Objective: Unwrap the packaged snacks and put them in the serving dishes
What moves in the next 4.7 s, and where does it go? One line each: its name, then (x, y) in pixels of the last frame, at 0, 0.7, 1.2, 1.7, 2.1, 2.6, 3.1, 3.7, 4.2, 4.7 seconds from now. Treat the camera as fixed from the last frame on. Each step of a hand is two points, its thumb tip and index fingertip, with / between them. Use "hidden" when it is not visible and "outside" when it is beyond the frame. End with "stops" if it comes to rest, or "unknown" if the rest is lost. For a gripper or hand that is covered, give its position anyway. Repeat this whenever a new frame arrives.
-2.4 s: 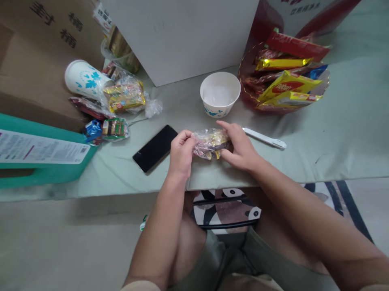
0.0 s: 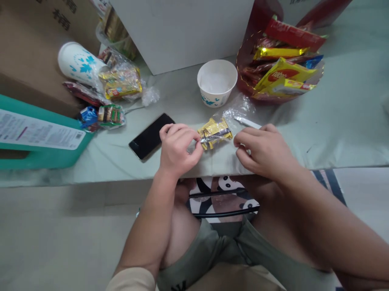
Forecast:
yellow and black snack packets: (215, 133) (215, 138) (212, 140) (212, 140) (215, 141) (290, 85) (269, 59) stops
clear plastic wrap: (224, 129) (212, 147) (206, 157) (206, 150) (206, 147) (216, 151) (216, 153) (203, 155) (218, 144) (220, 142)
left hand: (197, 144)/(199, 145) (203, 177)/(211, 167) (181, 157)/(183, 148) (172, 123)/(176, 132) (166, 117)/(171, 124) (173, 119)/(177, 126) (177, 120)/(179, 128) (166, 114)/(167, 126) (164, 109)/(166, 121) (161, 108)/(164, 121)
right hand: (240, 148)/(239, 150) (239, 150)/(236, 128) (221, 148)/(212, 139) (213, 152)/(210, 126) (216, 153)/(210, 132) (255, 118)/(275, 81) (261, 22)/(265, 23) (231, 144)/(232, 119) (268, 111)/(263, 111) (277, 114)/(274, 114)

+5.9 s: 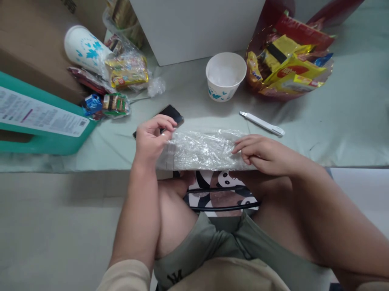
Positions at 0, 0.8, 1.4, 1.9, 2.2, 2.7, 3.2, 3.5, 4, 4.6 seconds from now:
clear plastic wrap: (205, 150) (210, 151) (209, 152) (216, 148) (215, 149) (216, 149) (216, 150) (214, 149) (213, 144) (214, 155)
left hand: (173, 130)/(171, 133) (173, 149)/(167, 138) (184, 139)/(184, 129) (177, 127)/(178, 126) (176, 140)/(184, 129) (175, 137)/(174, 124) (180, 143)/(176, 127) (179, 133)/(175, 127) (181, 132)/(174, 120) (198, 144)/(197, 125)
right hand: (250, 159)/(251, 168) (255, 161)/(254, 167) (224, 134)/(221, 125) (235, 128)/(247, 136) (237, 129)/(251, 137) (240, 127)/(256, 136) (241, 125)/(256, 135) (240, 125)/(256, 134) (239, 124)/(249, 135) (213, 149)/(209, 137)

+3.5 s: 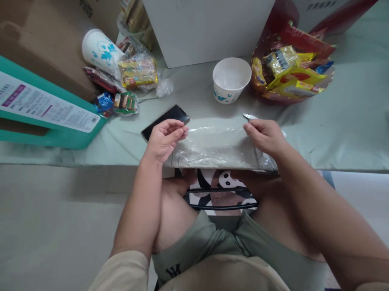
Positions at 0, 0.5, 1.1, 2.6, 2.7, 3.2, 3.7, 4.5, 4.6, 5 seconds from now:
clear plastic wrap: (219, 147) (218, 143) (219, 153) (223, 143) (223, 143) (226, 131) (227, 123) (220, 131) (220, 129) (219, 133)
left hand: (187, 131)/(182, 126) (188, 130)/(181, 119) (204, 142)/(203, 124) (201, 124)/(206, 125) (201, 125)/(207, 126) (215, 120)/(215, 116) (215, 120)/(209, 121) (211, 128)/(210, 132) (210, 130)/(208, 124) (206, 127)/(206, 122)
right hand: (244, 126)/(258, 135) (243, 125)/(252, 135) (217, 148)/(213, 136) (245, 116)/(246, 114) (240, 116)/(243, 110) (238, 115)/(244, 107) (239, 119)/(242, 119) (231, 127)/(230, 130) (232, 124)/(231, 127) (231, 126)/(231, 120)

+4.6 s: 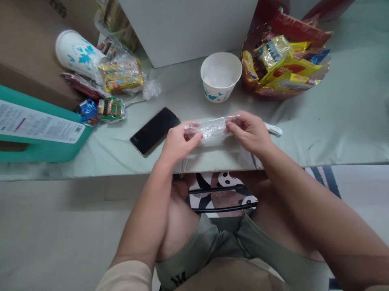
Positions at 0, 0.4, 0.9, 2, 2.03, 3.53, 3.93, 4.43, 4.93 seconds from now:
clear plastic wrap: (213, 131) (212, 135) (210, 137) (208, 134) (209, 134) (187, 163) (231, 133) (218, 83) (212, 83)
left hand: (202, 133)/(200, 126) (198, 130)/(198, 124) (198, 135)/(196, 139) (209, 143)/(211, 131) (211, 147)/(212, 132) (190, 124)/(193, 125) (195, 116)/(195, 123) (189, 111)/(189, 120) (162, 104)/(166, 112)
right hand: (224, 126)/(224, 129) (224, 127)/(225, 120) (212, 149)/(209, 141) (215, 138)/(217, 142) (216, 134)/(219, 139) (195, 172)/(192, 170) (226, 133)/(223, 134) (212, 90)/(210, 86) (176, 61)/(184, 64)

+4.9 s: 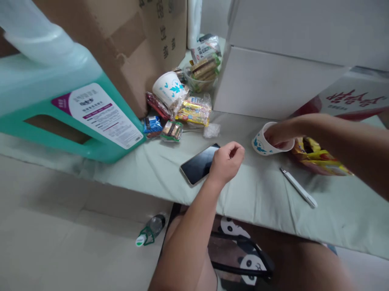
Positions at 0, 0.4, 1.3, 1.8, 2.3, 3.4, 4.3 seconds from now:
clear plastic wrap: (269, 139) (272, 138) (279, 136) stops
bundle of yellow and orange snack bars: (194, 112) (189, 113) (249, 161) (262, 169) (264, 178) (269, 175) (266, 176)
clear plastic wrap: (194, 107) (187, 109) (251, 163) (258, 167) (262, 176) (267, 174) (266, 172)
white utility knife: (299, 188) (299, 188) (299, 188) (299, 188) (299, 188) (303, 175) (289, 186)
left hand: (243, 147)/(243, 155) (220, 138)/(220, 145) (255, 151)/(242, 144) (264, 164)/(253, 155) (265, 171)/(265, 172) (276, 182)/(266, 176) (266, 182)/(264, 177)
right hand: (251, 117)/(258, 122) (198, 126)/(187, 103) (267, 191)/(280, 168) (273, 186)/(269, 184) (275, 190)/(275, 189) (306, 181)/(303, 176) (279, 178)/(277, 174)

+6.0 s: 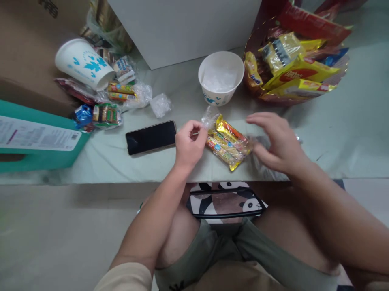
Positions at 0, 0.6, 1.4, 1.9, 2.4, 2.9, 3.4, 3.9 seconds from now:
bundle of yellow and orange snack bars: (228, 142) (231, 130) (231, 130) (229, 130) (229, 131) (220, 143) (222, 143) (224, 140)
clear plastic wrap: (227, 140) (232, 129) (228, 146) (224, 151) (227, 152) (217, 144) (218, 144) (211, 145)
left hand: (204, 127)/(203, 133) (187, 118)/(184, 111) (183, 139)/(183, 149) (204, 142)/(198, 120) (197, 121)/(193, 127) (171, 98)/(173, 110) (203, 129)/(194, 130) (191, 126)/(189, 130)
right hand: (254, 140)/(243, 127) (277, 124)/(265, 124) (239, 161)/(245, 169) (240, 145)/(229, 130) (224, 158)/(207, 154) (222, 152)/(207, 128) (222, 154)/(211, 137) (222, 152)/(211, 133)

